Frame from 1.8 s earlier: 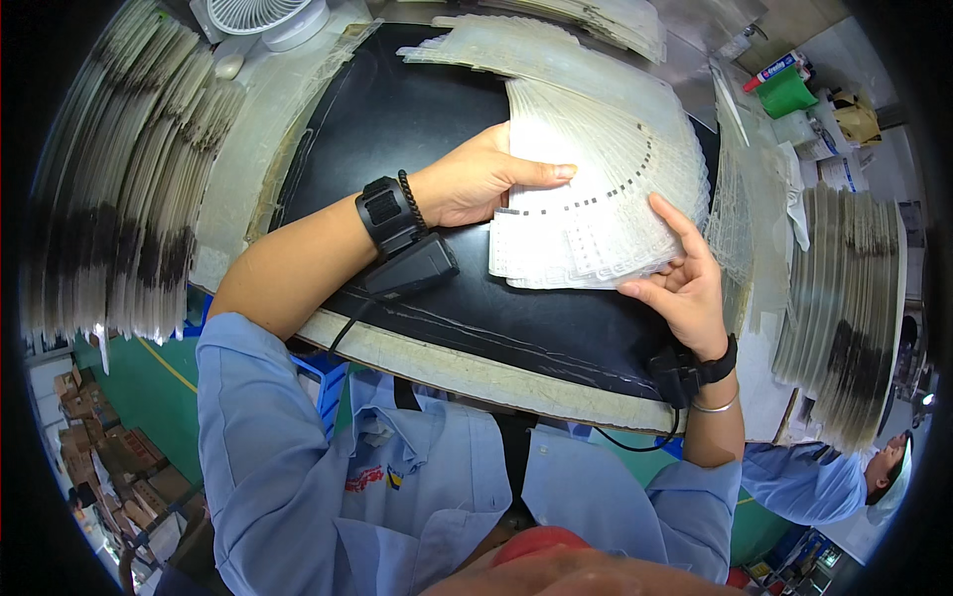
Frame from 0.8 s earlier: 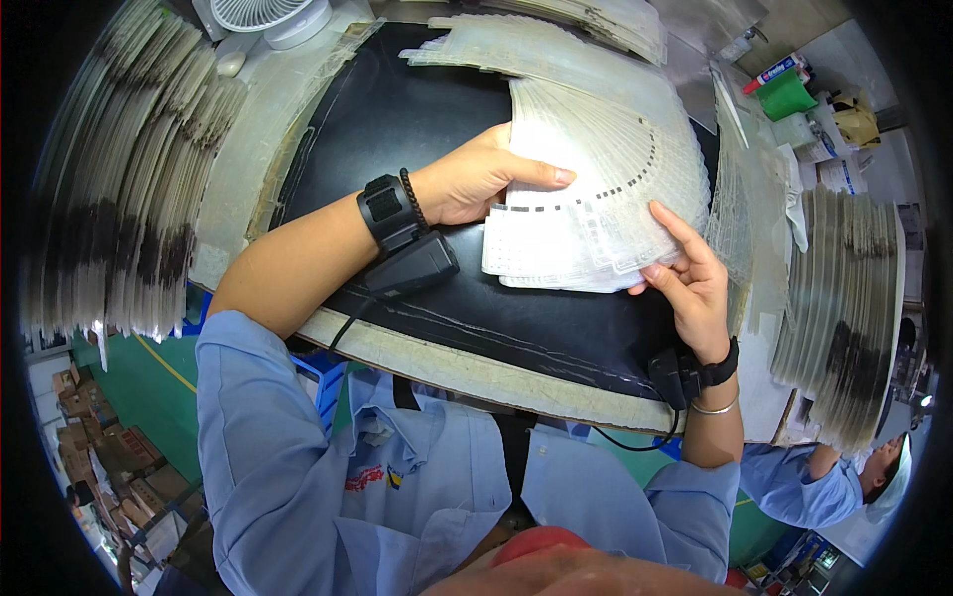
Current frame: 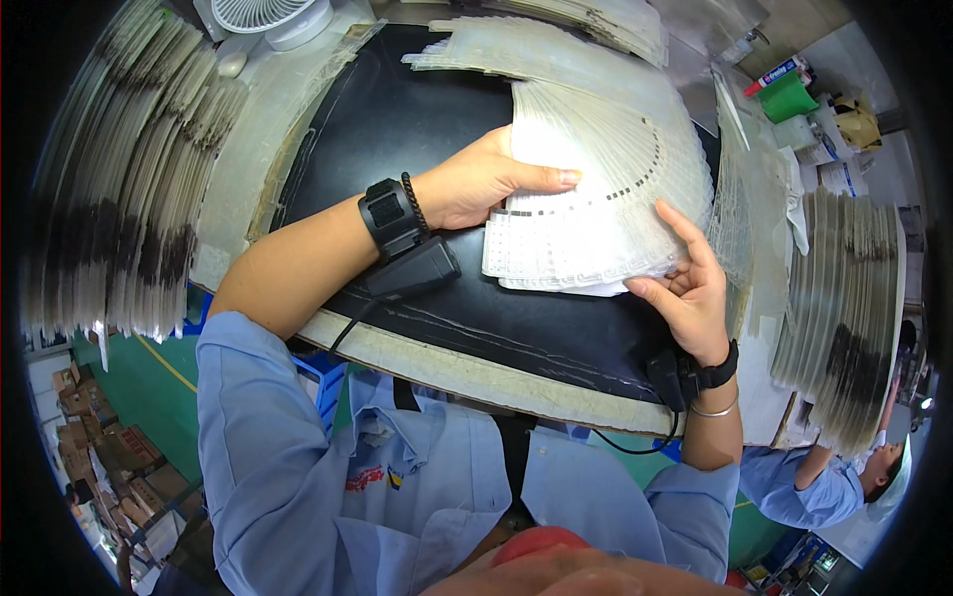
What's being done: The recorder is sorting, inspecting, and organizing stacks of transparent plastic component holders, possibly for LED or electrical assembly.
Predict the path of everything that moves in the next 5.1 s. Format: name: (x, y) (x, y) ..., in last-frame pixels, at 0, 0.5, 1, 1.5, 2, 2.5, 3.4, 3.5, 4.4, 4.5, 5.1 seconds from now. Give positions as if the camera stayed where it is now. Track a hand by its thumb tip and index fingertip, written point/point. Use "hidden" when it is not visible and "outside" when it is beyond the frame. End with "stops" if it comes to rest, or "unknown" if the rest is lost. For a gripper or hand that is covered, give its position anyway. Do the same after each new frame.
right hand: (637, 278)/(659, 202) (631, 284)/(657, 200) (636, 282)/(661, 198) (641, 284)/(654, 207) (639, 292)/(642, 218) (646, 286)/(651, 212) (645, 287)/(655, 209) (646, 286)/(654, 209) (657, 282)/(659, 207) (660, 280)/(661, 206) (634, 298)/(645, 212)

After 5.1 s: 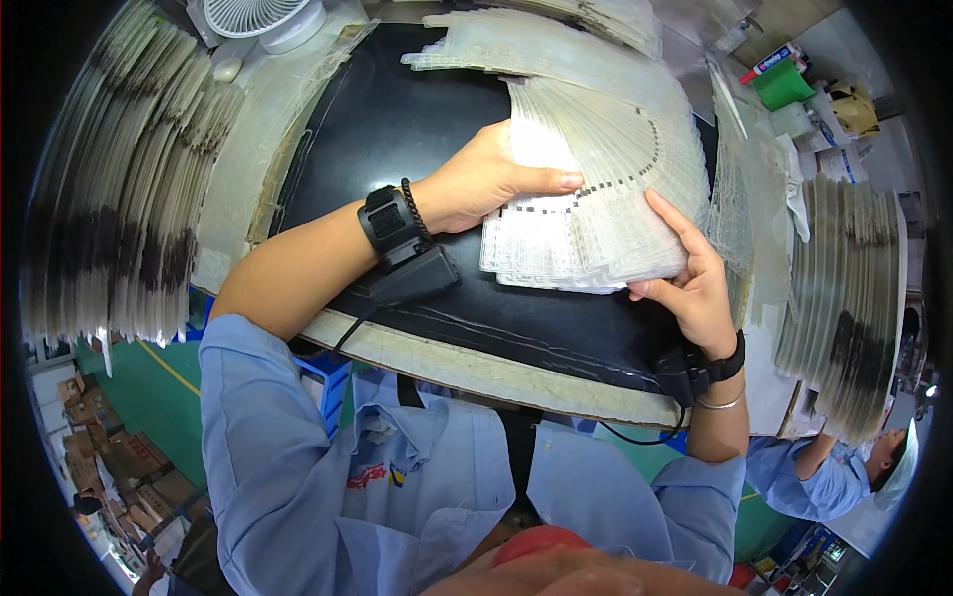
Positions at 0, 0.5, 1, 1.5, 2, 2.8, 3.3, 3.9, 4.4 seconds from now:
stack of translucent plastic circuit sheets: (596, 159) (596, 159) (596, 160) (599, 161) (597, 160) (601, 161) (599, 162) (618, 140) (634, 91)
left hand: (579, 183)/(583, 148) (574, 187)/(584, 158) (579, 184)/(583, 149) (574, 183)/(585, 164) (574, 181)/(587, 165) (570, 178)/(586, 167) (574, 176)/(589, 169) (531, 115)/(530, 101) (576, 1)/(602, 7)
right hand: (634, 289)/(642, 202) (658, 277)/(649, 200) (626, 284)/(647, 194) (617, 295)/(649, 191) (637, 288)/(645, 197) (648, 285)/(651, 195) (654, 283)/(650, 196) (691, 227)/(683, 174) (737, 201)/(724, 167)

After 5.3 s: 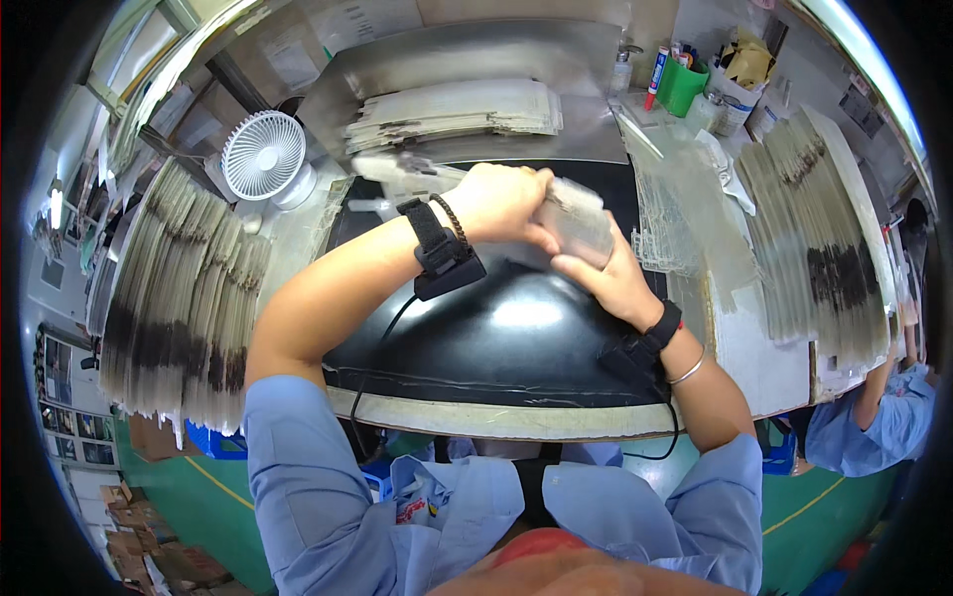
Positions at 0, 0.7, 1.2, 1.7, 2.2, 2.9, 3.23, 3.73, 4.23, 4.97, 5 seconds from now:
stack of translucent plastic circuit sheets: (514, 201) (490, 100) (460, 97) (449, 109) stops
white cloth: hidden hidden hidden hidden (465, 428) (465, 428) (447, 422) (390, 441) (429, 445) (501, 449) (496, 457)
left hand: (548, 246)/(538, 189) (447, 98)/(474, 82) (470, 130)/(459, 102) (433, 497)/(446, 474) (443, 477)/(448, 473) (450, 456)/(454, 453) (444, 439)/(449, 436) (405, 452)/(408, 457) (410, 436)/(400, 433) (473, 435)/(478, 430) (477, 445)/(483, 438)
right hand: (559, 264)/(575, 205) (600, 245)/(616, 205) (590, 265)/(590, 239) (595, 257)/(590, 250) (570, 315)/(556, 305) (605, 438)/(597, 437) (602, 428)/(596, 425) (609, 411)/(604, 405) (614, 396)/(613, 385) (606, 430)/(601, 425) (602, 441)/(594, 437)

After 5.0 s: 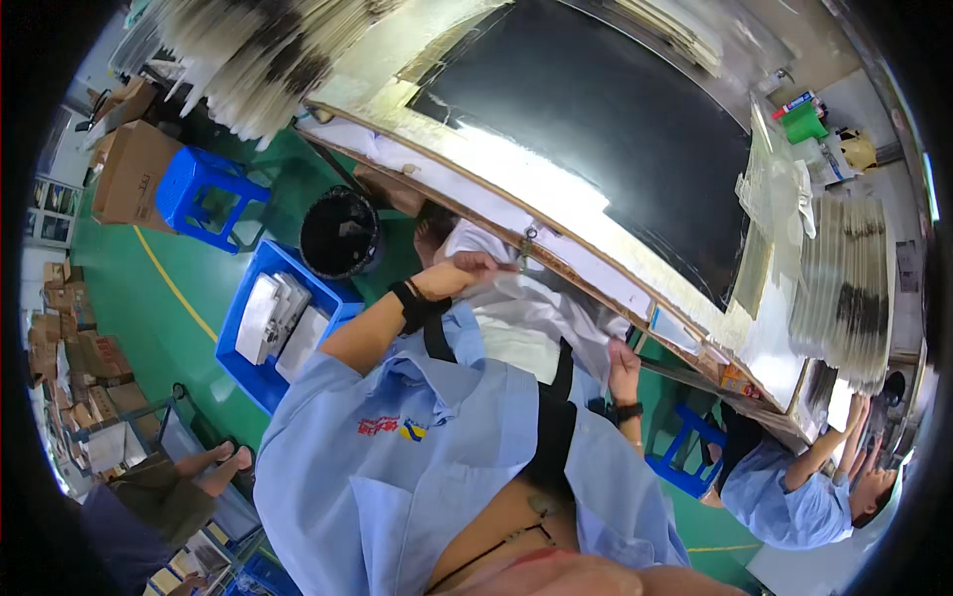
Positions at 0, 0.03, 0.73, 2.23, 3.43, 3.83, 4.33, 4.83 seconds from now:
stack of translucent plastic circuit sheets: hidden hidden hidden outside hidden hidden outside (635, 105)
white cloth: (533, 298) (530, 302) (483, 289) (444, 234) hidden hidden hidden hidden
left hand: (492, 281)/(496, 279) (494, 291)/(501, 289) (539, 329)/(548, 303) outside unknown
right hand: (608, 344)/(601, 338) (605, 350)/(596, 345) (553, 338)/(552, 330) (569, 206)/(552, 196) (555, 205)/(538, 193) (590, 178)/(574, 148) (658, 70)/(674, 26) (689, 162)/(691, 141)

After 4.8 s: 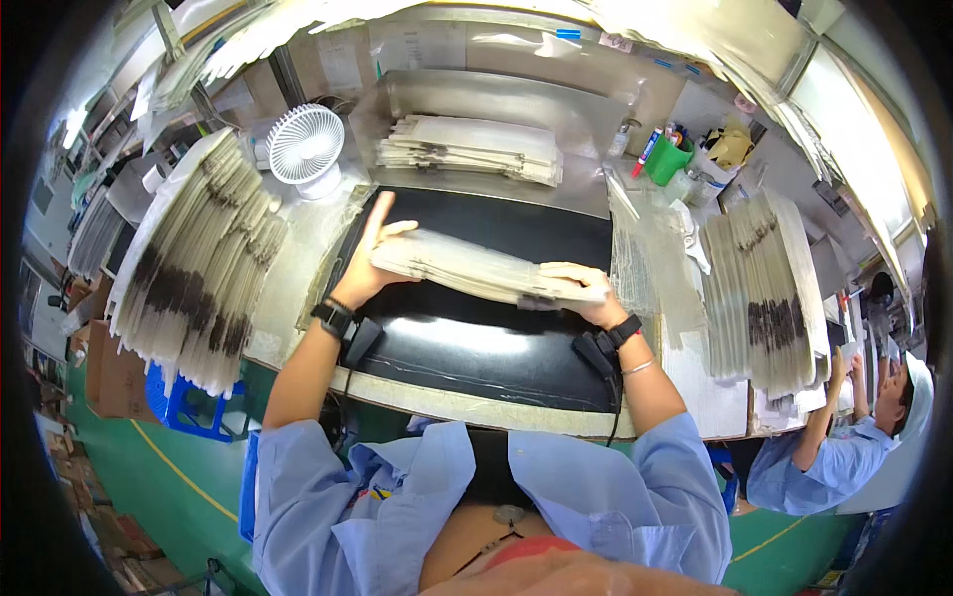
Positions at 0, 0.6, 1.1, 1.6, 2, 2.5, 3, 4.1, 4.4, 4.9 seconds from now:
stack of translucent plastic circuit sheets: (484, 271) (503, 259) (509, 260) (509, 240) (504, 255) (484, 253) (477, 253) (473, 257) (487, 255) (486, 253)
left hand: (419, 280)/(391, 199) (419, 257)/(407, 189) (431, 258)/(410, 196) (445, 261)/(428, 199) (405, 208)/(424, 222) (399, 211)/(410, 215) (417, 208)/(357, 139) (418, 256)/(397, 190) (412, 253)/(408, 228) (388, 214)/(401, 199)
right hand: (550, 292)/(547, 272) (562, 288)/(567, 265) (560, 285)/(580, 240) (544, 281)/(548, 263) (594, 282)/(632, 227) (553, 277)/(575, 257) (552, 274)/(572, 251) (550, 274)/(568, 252) (584, 270)/(604, 219) (529, 272)/(537, 264)

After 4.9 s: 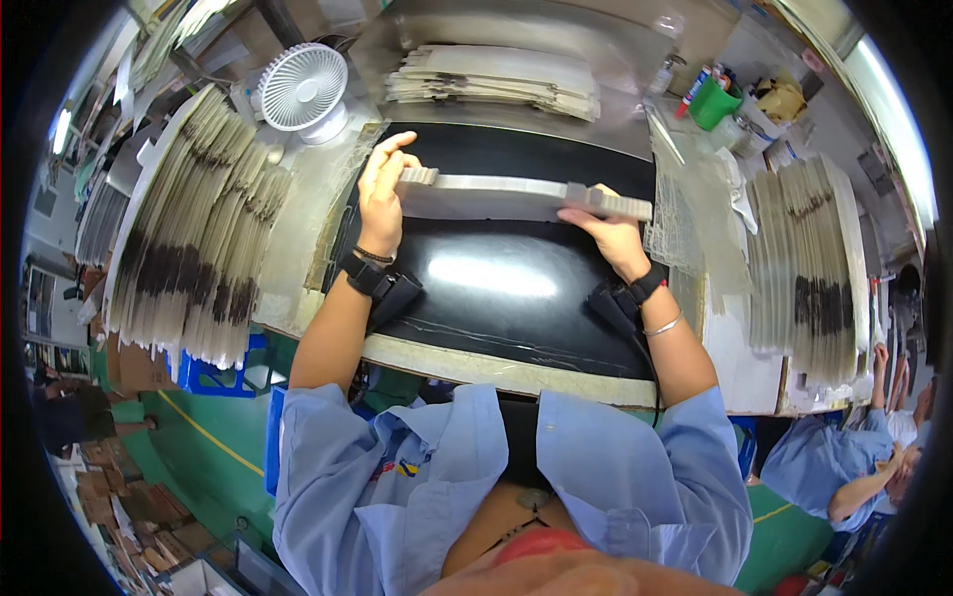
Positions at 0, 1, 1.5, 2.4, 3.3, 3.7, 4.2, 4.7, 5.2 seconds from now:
stack of translucent plastic circuit sheets: (514, 195) (356, 122) (309, 173) (481, 255) (492, 264) stops
left hand: (397, 155)/(412, 137) (348, 122)/(328, 112) (281, 192)/(273, 178) (494, 205)/(528, 189) (511, 219)/(535, 207) stops
right hand: (563, 217)/(571, 208) (522, 199)/(529, 162) (539, 155)/(563, 128) (559, 208)/(546, 205) (562, 178)/(559, 194) stops

